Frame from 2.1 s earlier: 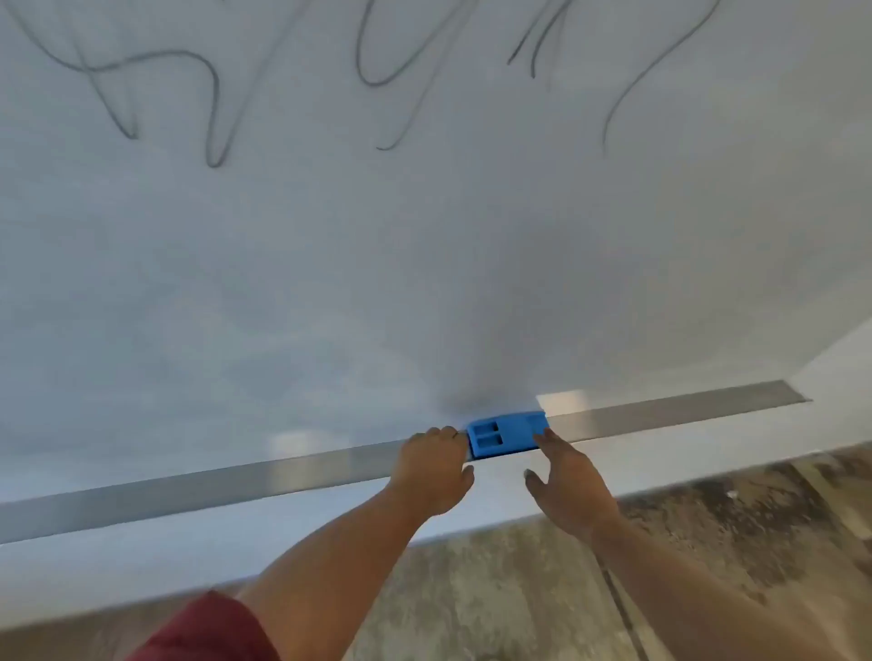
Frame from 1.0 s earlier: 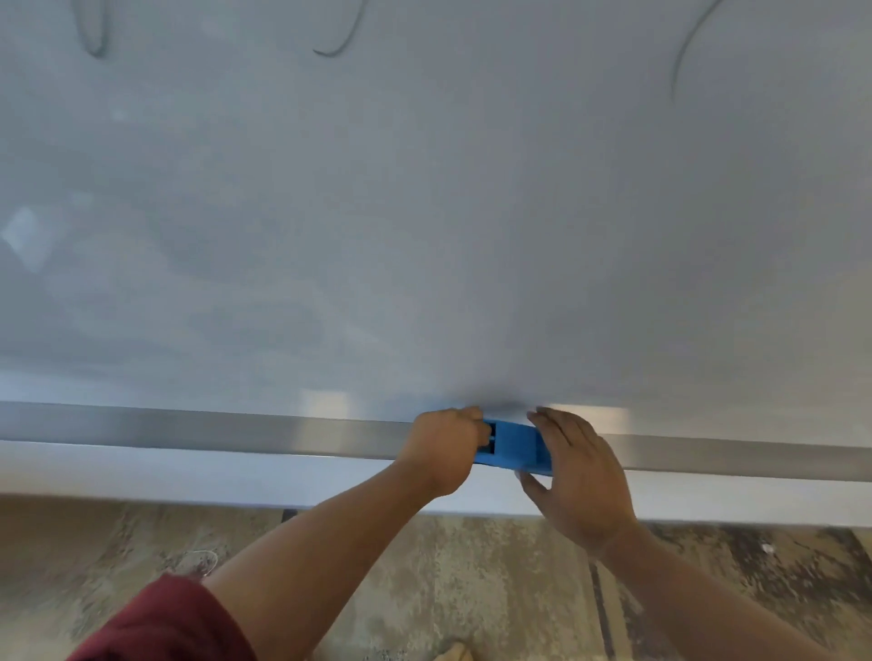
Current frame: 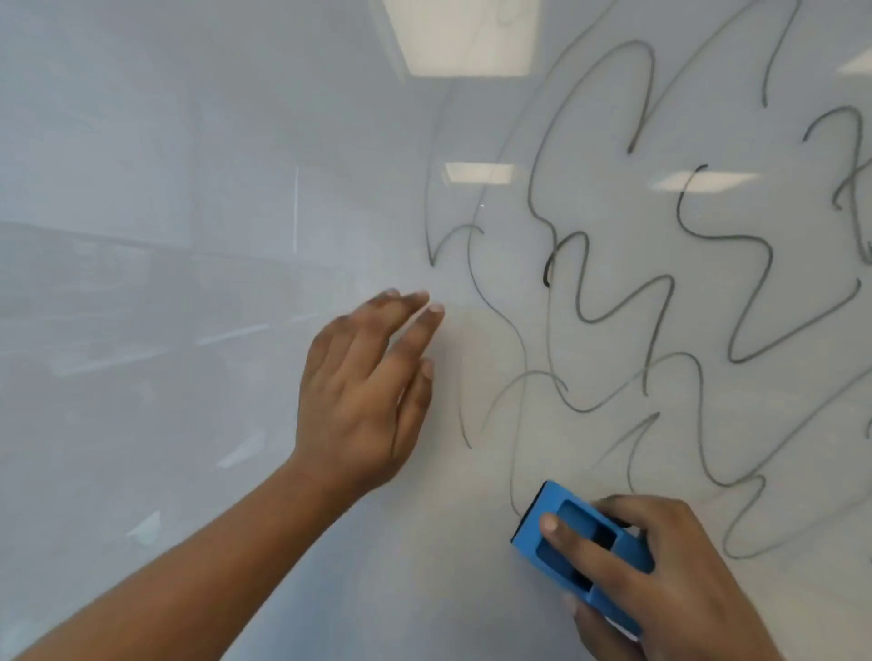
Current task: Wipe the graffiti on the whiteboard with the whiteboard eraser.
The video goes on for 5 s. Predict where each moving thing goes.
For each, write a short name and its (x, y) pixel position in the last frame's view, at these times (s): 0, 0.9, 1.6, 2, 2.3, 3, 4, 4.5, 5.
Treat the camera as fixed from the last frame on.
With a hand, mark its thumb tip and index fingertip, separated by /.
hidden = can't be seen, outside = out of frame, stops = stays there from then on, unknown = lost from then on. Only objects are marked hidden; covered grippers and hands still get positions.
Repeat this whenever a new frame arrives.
blue whiteboard eraser: (593, 556) (448, 5) outside (521, 248) (504, 459) (605, 489) (649, 477) (624, 552) (609, 457)
left hand: (417, 353)/(421, 301) (366, 290)/(364, 223) (367, 282)/(370, 228) (366, 288)/(362, 223) (365, 285)/(359, 219) (360, 283)/(356, 218) (426, 300)/(432, 215) (471, 292)/(475, 218) (467, 295)/(476, 222)
right hand: (548, 640)/(535, 550) (410, 22)/outside outside (477, 264)/(449, 204) (466, 465)/(434, 429) (569, 503)/(545, 457) (619, 495)/(590, 447) (600, 543)/(563, 525) (578, 450)/(545, 424)

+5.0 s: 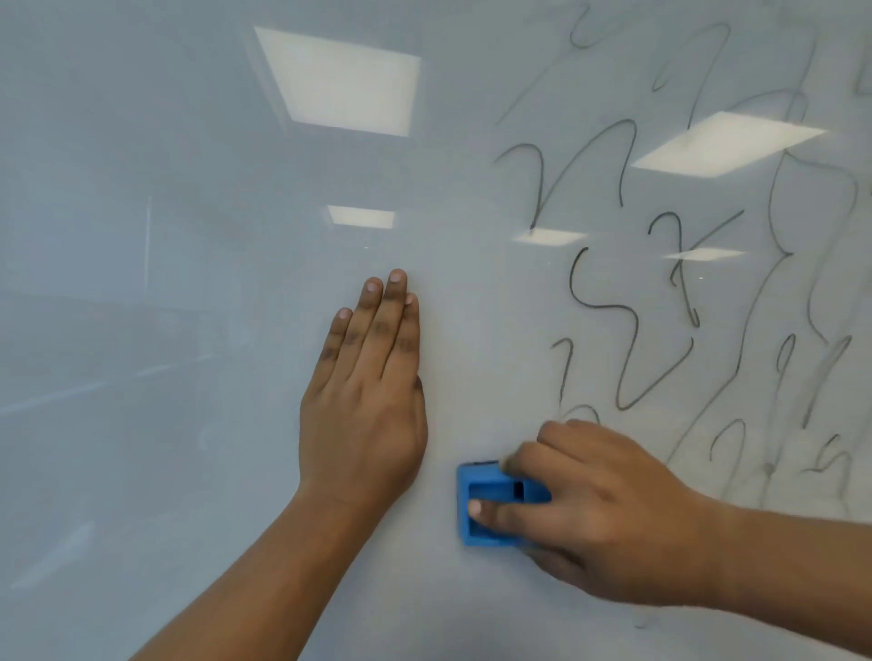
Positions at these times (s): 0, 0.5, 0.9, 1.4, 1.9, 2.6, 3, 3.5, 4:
blue whiteboard eraser: (529, 506) (538, 211) (542, 178) (545, 176) (552, 218) (594, 390) (607, 597) outside (660, 646)
left hand: (392, 362)/(398, 288) (394, 363)/(401, 295) (391, 361)/(399, 300) (382, 359)/(397, 300) (380, 359)/(396, 307) (392, 361)/(393, 293) stops
right hand: (512, 511)/(478, 489) (512, 237)/(496, 169) (518, 201)/(501, 138) (517, 208)/(511, 148) (530, 249)/(526, 195) (566, 407)/(597, 368) (579, 613)/(601, 566) outside outside/(654, 618)

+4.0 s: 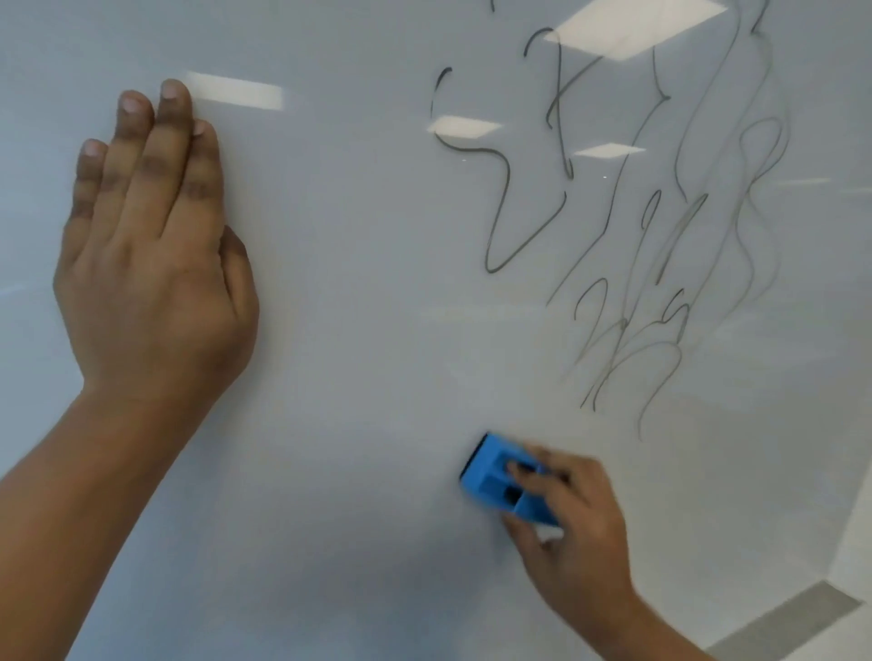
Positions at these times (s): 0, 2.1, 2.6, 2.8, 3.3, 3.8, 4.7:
blue whiteboard eraser: (519, 484) (713, 300) (733, 295) (714, 319) (600, 225) (562, 216) (488, 234)
right hand: (507, 503)/(516, 463) (689, 313)/(710, 282) (707, 308)/(728, 276) (688, 331)/(709, 302) (581, 243)/(598, 197) (538, 245)/(529, 183) (471, 256)/(432, 217)

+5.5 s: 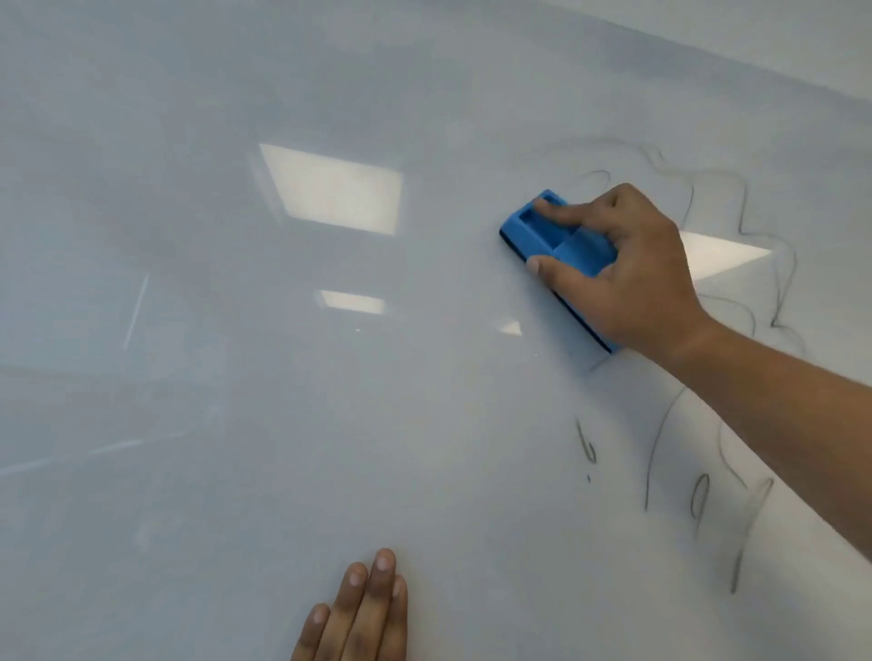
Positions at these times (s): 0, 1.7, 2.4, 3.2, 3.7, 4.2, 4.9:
blue whiteboard eraser: (567, 267) hidden (622, 552) (719, 341) hidden hidden (699, 429)

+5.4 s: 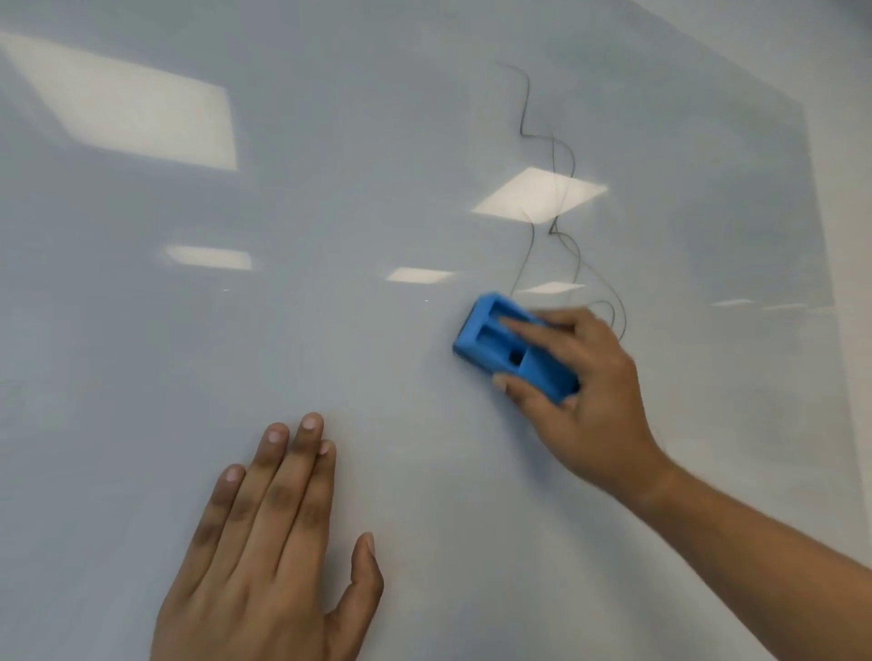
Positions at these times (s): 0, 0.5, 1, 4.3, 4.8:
blue whiteboard eraser: (523, 352) (523, 483) (520, 344) (625, 589) (554, 302)
left hand: (353, 528)/(314, 443) (322, 514)/(309, 435) (340, 481)/(311, 433) (295, 514)/(287, 433) (277, 539)/(244, 454)
right hand: (500, 379)/(504, 320) (501, 507)/(495, 442) (497, 365)/(509, 310) (606, 580)/(614, 532) (524, 321)/(546, 281)

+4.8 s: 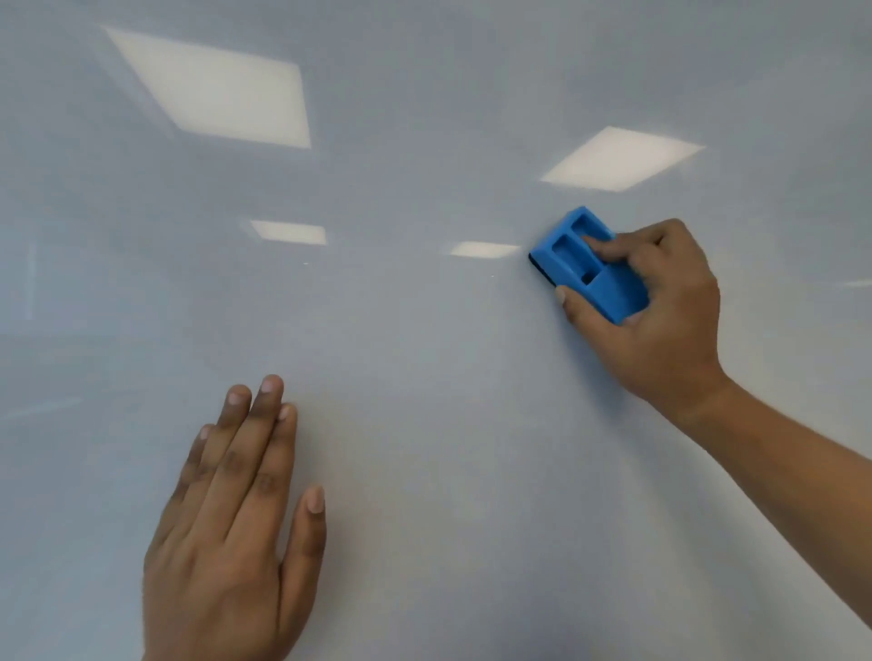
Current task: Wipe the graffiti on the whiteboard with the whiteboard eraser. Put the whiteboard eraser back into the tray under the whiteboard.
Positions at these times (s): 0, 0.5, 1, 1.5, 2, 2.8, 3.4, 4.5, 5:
blue whiteboard eraser: (594, 271) (472, 124) (142, 313) (1, 523) (289, 215) (484, 464) (442, 553) outside outside
left hand: (301, 476)/(278, 401) (36, 444)/(47, 372) outside/(8, 402) outside (31, 473)/(22, 390) (8, 473)/outside (15, 472)/outside outside outside
right hand: (559, 291)/(588, 249) (430, 133)/(459, 81) (116, 353)/(97, 298) outside (244, 242)/(288, 190) (458, 481)/(455, 430) (415, 566)/(418, 513) outside outside

